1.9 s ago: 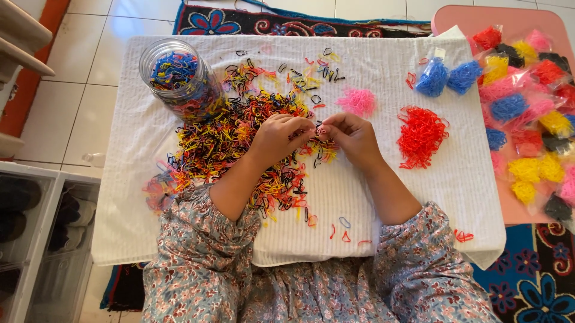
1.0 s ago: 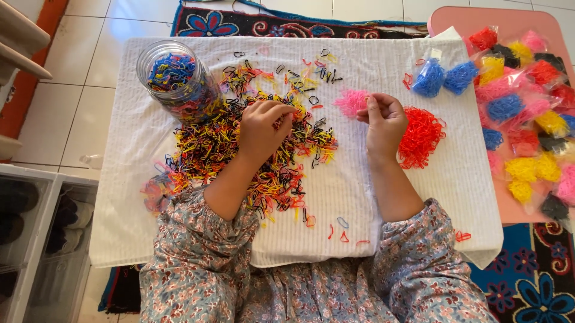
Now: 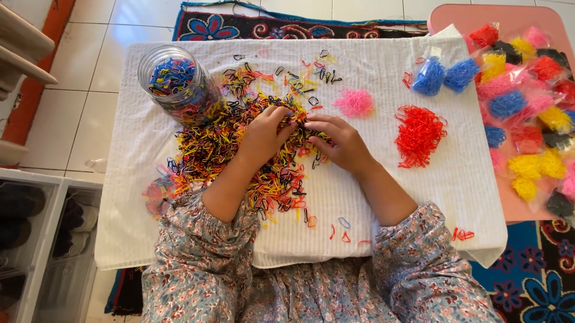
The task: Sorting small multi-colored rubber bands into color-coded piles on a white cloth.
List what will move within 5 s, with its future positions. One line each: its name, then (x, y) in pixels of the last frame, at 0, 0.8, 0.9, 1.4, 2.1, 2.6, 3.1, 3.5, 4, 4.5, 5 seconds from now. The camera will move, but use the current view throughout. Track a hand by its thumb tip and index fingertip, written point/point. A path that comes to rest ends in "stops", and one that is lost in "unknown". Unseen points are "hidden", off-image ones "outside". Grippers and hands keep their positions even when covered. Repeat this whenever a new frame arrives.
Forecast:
small pink rubber band: hidden (313, 128) (315, 127) (314, 127) (370, 101) hidden hidden hidden hidden hidden hidden
small pink rubber band: hidden hidden hidden hidden hidden hidden hidden (304, 139) (306, 135) (309, 135) (320, 124)
left hand: (293, 125)/(291, 115) (311, 140)/(306, 127) (305, 137)/(304, 124) (313, 142)/(311, 127) (300, 120)/(300, 118) (283, 109)/(289, 107) (276, 117)/(289, 119) (299, 140)/(293, 135) (306, 133)/(302, 131) stops
right hand: (308, 137)/(304, 123) (314, 130)/(315, 126) (319, 126)/(320, 124) (320, 127)/(321, 123) (375, 97)/(374, 95) (368, 98)/(368, 93) (305, 147)/(305, 143) (307, 143)/(307, 135) (309, 140)/(309, 134) (310, 139)/(312, 135) (321, 125)/(323, 123)

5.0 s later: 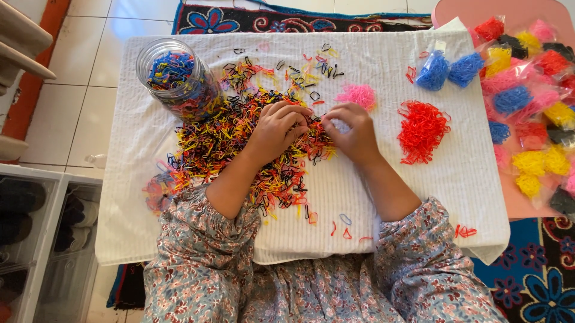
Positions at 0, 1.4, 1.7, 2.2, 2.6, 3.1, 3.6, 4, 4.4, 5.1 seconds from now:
small pink rubber band: hidden hidden hidden hidden hidden hidden hidden (309, 134) (318, 119) (362, 95)
left hand: (310, 126)/(303, 126) (282, 172)/(289, 143) (285, 176)/(295, 151) (288, 126)/(289, 121) (293, 128)/(292, 125) (288, 119)/(289, 118) stops
right hand: (323, 120)/(325, 118) (347, 112)/(348, 110) (314, 139)/(309, 135) (314, 138)/(310, 136) (317, 132)/(314, 127) (312, 133)/(303, 127) (319, 125)/(320, 123) (311, 137)/(311, 135) (320, 124)/(319, 115) (363, 96)/(366, 89)

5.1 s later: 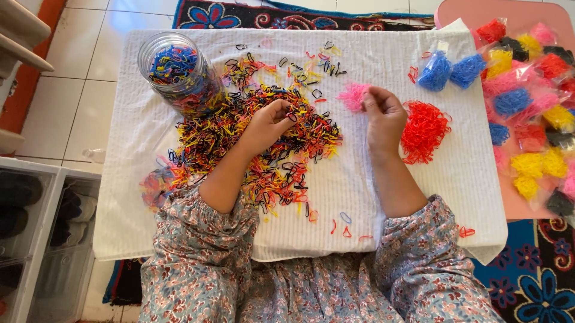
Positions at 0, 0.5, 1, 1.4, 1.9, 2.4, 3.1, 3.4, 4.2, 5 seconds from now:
small pink rubber band: (293, 117) (292, 115) (291, 116) (291, 117) (295, 118) (304, 124) hidden hidden hidden hidden
left hand: (293, 117)/(294, 114) (293, 116)/(294, 112) (292, 117)/(293, 113) (291, 117)/(293, 112) (294, 121)/(294, 112) (302, 126)/(301, 120) (305, 125)/(303, 118) (307, 125)/(306, 119) (293, 115)/(295, 108) (300, 121)/(307, 112)
right hand: (366, 94)/(369, 88) (375, 98)/(377, 86) (319, 127)/(317, 118) (322, 124)/(320, 121) (360, 97)/(361, 91) (317, 128)/(312, 123) (321, 125)/(322, 122) (322, 126)/(321, 121) (309, 163)/(309, 153) (317, 129)/(318, 124)

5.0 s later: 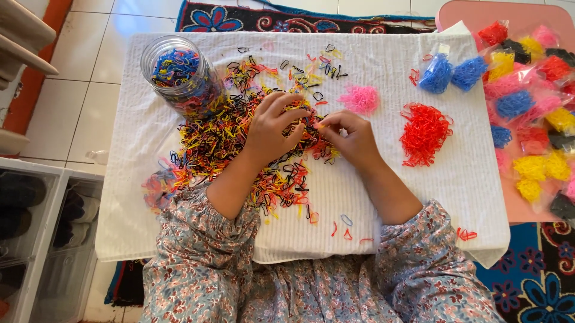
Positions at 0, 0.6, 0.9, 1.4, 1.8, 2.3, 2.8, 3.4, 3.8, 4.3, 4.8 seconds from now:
small pink rubber band: (317, 126) (316, 128) (317, 125) (315, 124) (314, 129) (313, 132) (311, 134) (371, 98) hidden hidden hidden
left hand: (302, 123)/(308, 114) (311, 126)/(313, 121) (302, 117)/(303, 114) (310, 124)/(309, 120) (311, 131)/(311, 123) (312, 133)/(312, 113) (313, 135)/(316, 119) (305, 124)/(311, 116) (308, 141)/(315, 128) (303, 132)/(304, 129) (300, 128)/(304, 125)
right hand: (319, 130)/(319, 125) (314, 135)/(315, 127) (320, 131)/(319, 124) (318, 128)/(317, 122) (318, 131)/(316, 124) (313, 135)/(315, 129) (312, 138)/(314, 130) (379, 96)/(380, 87) (345, 108)/(344, 102) (323, 133)/(321, 128) (327, 118)/(331, 115)

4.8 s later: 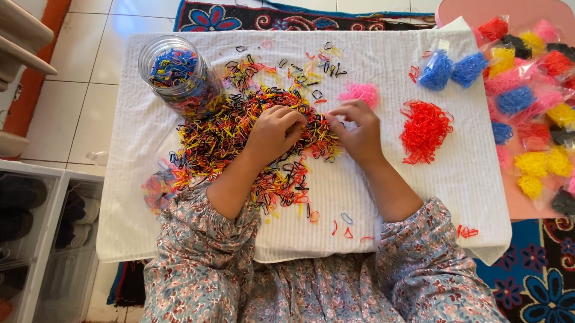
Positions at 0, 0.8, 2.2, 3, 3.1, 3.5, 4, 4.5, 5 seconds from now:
left hand: (299, 127)/(303, 123) (308, 128)/(309, 125) (289, 117)/(285, 97) (286, 114)/(284, 109) (279, 116)/(279, 101) (297, 126)/(303, 117) (305, 122)/(306, 118) (309, 133)/(308, 119) (290, 133)/(299, 117)
right hand: (326, 117)/(330, 113) (312, 133)/(312, 122) (313, 143)/(305, 141) (324, 122)/(319, 119) (324, 122)/(319, 119) (324, 121)/(319, 118) (319, 126)/(316, 121) (311, 135)/(312, 128) (315, 129)/(313, 125)

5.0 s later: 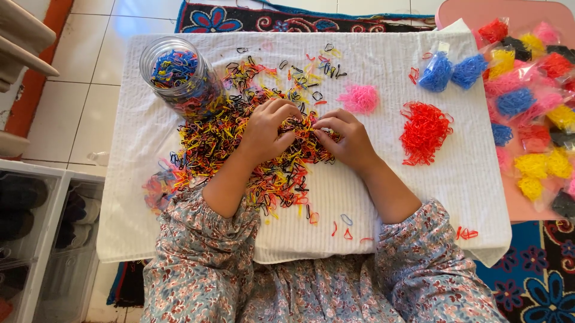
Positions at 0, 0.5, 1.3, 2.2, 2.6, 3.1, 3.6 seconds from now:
small pink rubber band: hidden (313, 124) (313, 129) (377, 97) hidden hidden hidden
left hand: (291, 134)/(299, 118) (299, 122)/(300, 119) (311, 129)/(308, 125) (294, 94)/(287, 88) (294, 101)/(291, 98) (317, 122)/(315, 120) (322, 125)/(320, 115)
right hand: (315, 130)/(314, 126) (316, 128)/(313, 120) (315, 129)/(317, 126) (383, 96)/(385, 92) (341, 108)/(342, 102) (321, 122)/(322, 115) (321, 121)/(322, 118)

